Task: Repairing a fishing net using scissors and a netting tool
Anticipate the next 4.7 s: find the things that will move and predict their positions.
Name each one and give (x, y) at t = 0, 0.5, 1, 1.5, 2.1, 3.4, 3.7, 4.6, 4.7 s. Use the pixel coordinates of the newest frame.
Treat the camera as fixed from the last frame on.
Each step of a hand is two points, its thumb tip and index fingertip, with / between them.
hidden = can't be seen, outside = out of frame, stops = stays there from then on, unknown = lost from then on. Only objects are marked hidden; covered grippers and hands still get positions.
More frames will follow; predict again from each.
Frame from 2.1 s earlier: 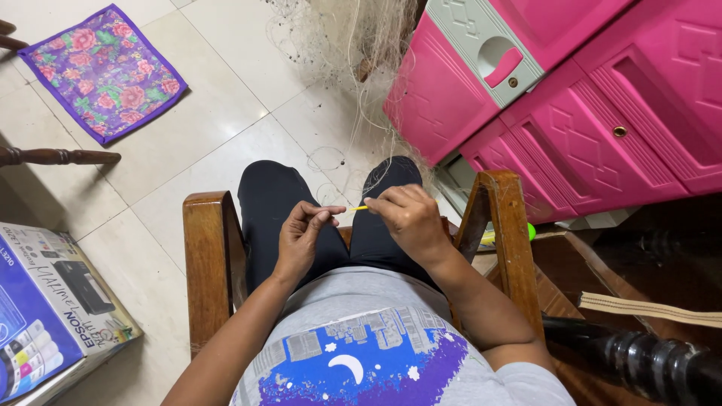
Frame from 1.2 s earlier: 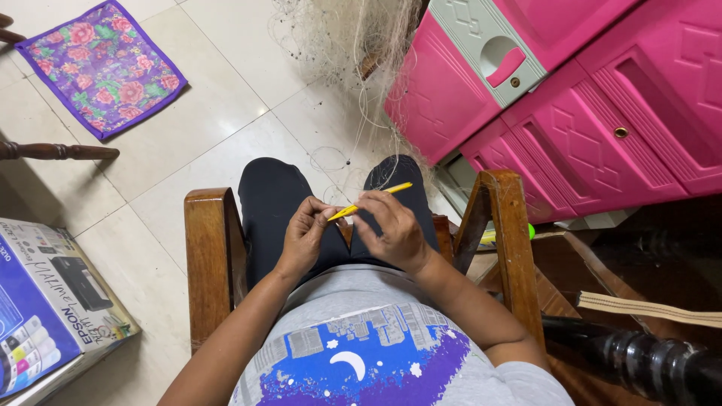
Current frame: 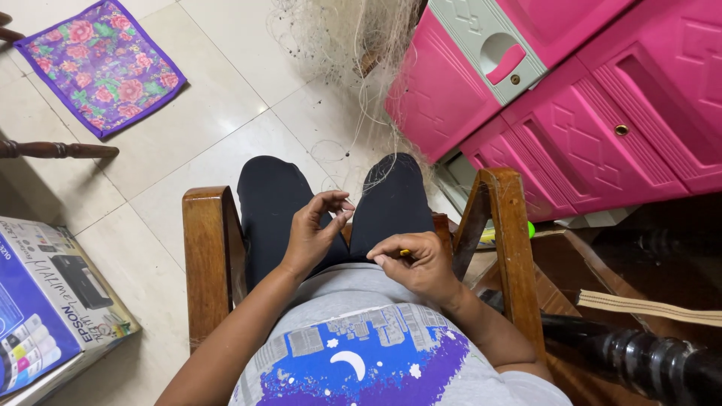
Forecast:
yellow netting needle: (404, 253) (400, 245) (395, 202) (380, 209) (369, 236) (395, 241) (397, 241) (383, 224) (377, 220)
translucent nylon fishing net: (354, 171) (355, 171) (354, 170) (356, 173) (363, 175) (339, 149) (341, 163) (335, 185) (335, 186)
left hand: (348, 212)/(346, 195) (351, 205)/(354, 209) (342, 199)/(359, 211) (348, 203)/(362, 218) (362, 207)/(368, 222) (229, 203)/(234, 181) (228, 262)/(235, 244) (293, 235)/(296, 228) (297, 235)/(301, 228)
right hand: (374, 259)/(370, 257) (370, 239)/(364, 236) (373, 202)/(373, 194) (357, 221)/(358, 206) (356, 270)/(360, 263) (375, 215)/(383, 183) (375, 216)/(376, 192) (354, 213)/(344, 206) (344, 212)/(335, 203)

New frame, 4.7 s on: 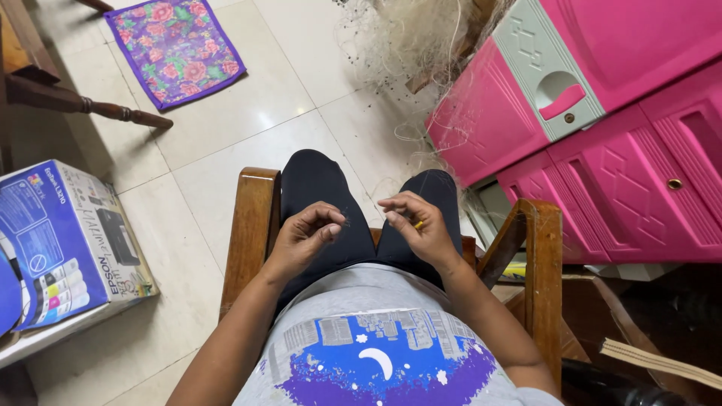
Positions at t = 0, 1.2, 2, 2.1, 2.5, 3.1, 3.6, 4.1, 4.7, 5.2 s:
yellow netting needle: (419, 226) (428, 213) (433, 215) (431, 216) (428, 217) (425, 219) (417, 211) (414, 197) (387, 187) (386, 191)
translucent nylon fishing net: (384, 186) (403, 166) (408, 170) (403, 176) (398, 180) (401, 180) (389, 179) (387, 168) (385, 172) (384, 177)
left hand: (339, 226)/(343, 220) (379, 146)/(388, 146) (395, 181)/(392, 182) (390, 178)/(390, 183) (379, 179)/(376, 187) (374, 183)/(369, 195) (361, 177)/(371, 178) (353, 176)/(365, 178) (357, 184)/(368, 186) (364, 184)/(377, 183)
right hand: (388, 212)/(381, 202) (407, 193)/(411, 192) (405, 194)/(408, 193) (402, 198)/(406, 195) (401, 201)/(405, 198) (398, 205)/(400, 201) (384, 203)/(386, 198) (402, 204)/(408, 180) (390, 184)/(386, 184) (382, 195)/(384, 185)

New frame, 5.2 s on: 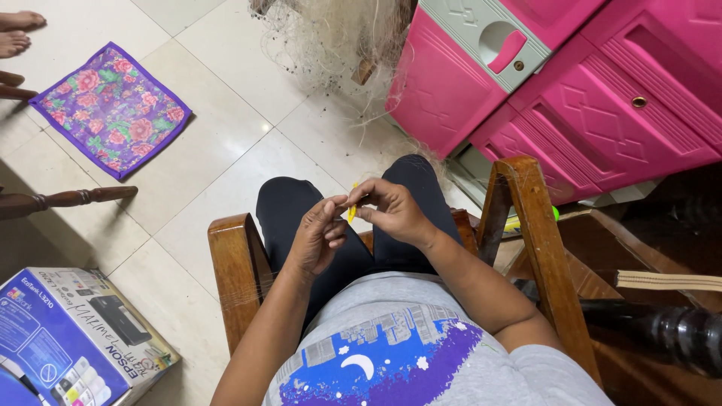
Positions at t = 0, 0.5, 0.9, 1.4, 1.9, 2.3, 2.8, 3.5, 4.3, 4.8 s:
yellow netting needle: (353, 206) (403, 185) (398, 198) (357, 257) (333, 290) (305, 295) (300, 267) (293, 291) (272, 245) (276, 251)
translucent nylon fishing net: (350, 189) (332, 179) (307, 192) (288, 205) (279, 211) (264, 217) (252, 210) (261, 218) (264, 218) (275, 219)
left hand: (331, 203)/(345, 197) (301, 195)/(317, 185) (264, 211)/(277, 199) (233, 246)/(236, 230) (230, 265)/(240, 262) (216, 272)/(215, 271) (221, 264)/(194, 266) (242, 250)/(213, 276) (254, 248)/(229, 264) (264, 255)/(238, 265)
right hand: (350, 211)/(349, 201) (410, 188)/(418, 184) (395, 206)/(386, 199) (348, 269)/(335, 260) (327, 300)/(307, 295) (291, 309)/(264, 297) (281, 284)/(253, 269) (274, 309)/(243, 296) (273, 244)/(268, 241) (280, 251)/(293, 249)

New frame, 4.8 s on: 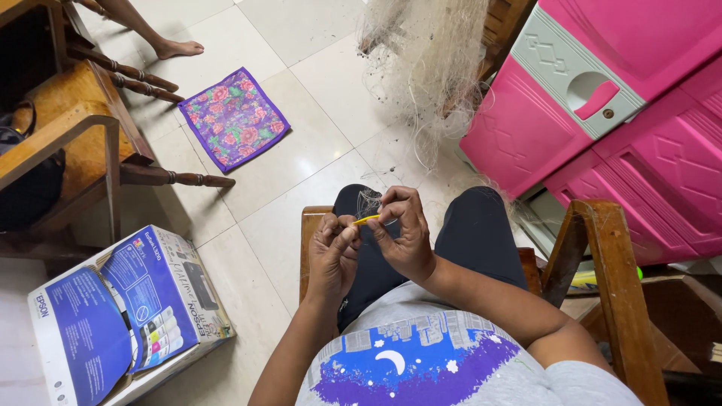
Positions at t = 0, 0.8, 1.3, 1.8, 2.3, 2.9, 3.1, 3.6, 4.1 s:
yellow netting needle: (369, 219) (394, 272) (400, 272) (408, 265) (406, 255) (394, 268) (372, 280) (372, 284) (364, 230)
left hand: (352, 227)/(329, 232) (356, 215)/(335, 226) (347, 213)/(323, 223) (332, 220)/(324, 226) (333, 214)/(318, 220) (337, 220)/(319, 229) (348, 228)/(327, 233) (349, 229)/(324, 231) (346, 237)/(327, 236)
right hand: (372, 219)/(383, 220) (395, 301)/(395, 289) (371, 272)/(356, 254) (380, 267)/(370, 262) (391, 251)/(379, 247) (380, 262)/(368, 258) (364, 272)/(342, 255) (361, 277)/(340, 259) (368, 222)/(371, 229)

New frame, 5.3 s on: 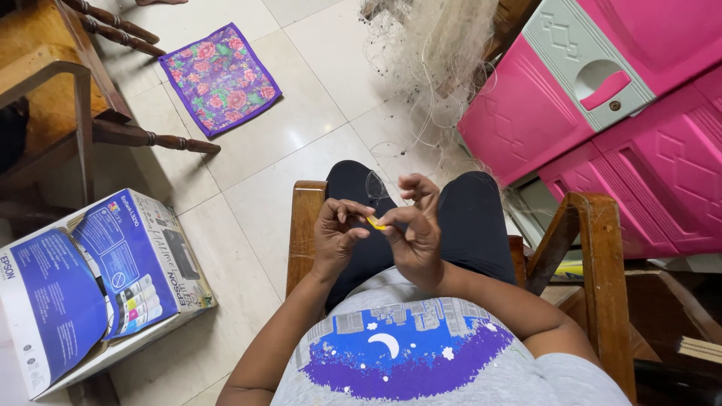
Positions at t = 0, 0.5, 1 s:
yellow netting needle: (377, 223) (413, 202) (444, 217)
left hand: (369, 228)/(342, 220) (352, 210)/(332, 215) (354, 212)/(333, 217)
right hand: (387, 226)/(381, 223) (419, 201)/(415, 195) (410, 222)/(408, 218)

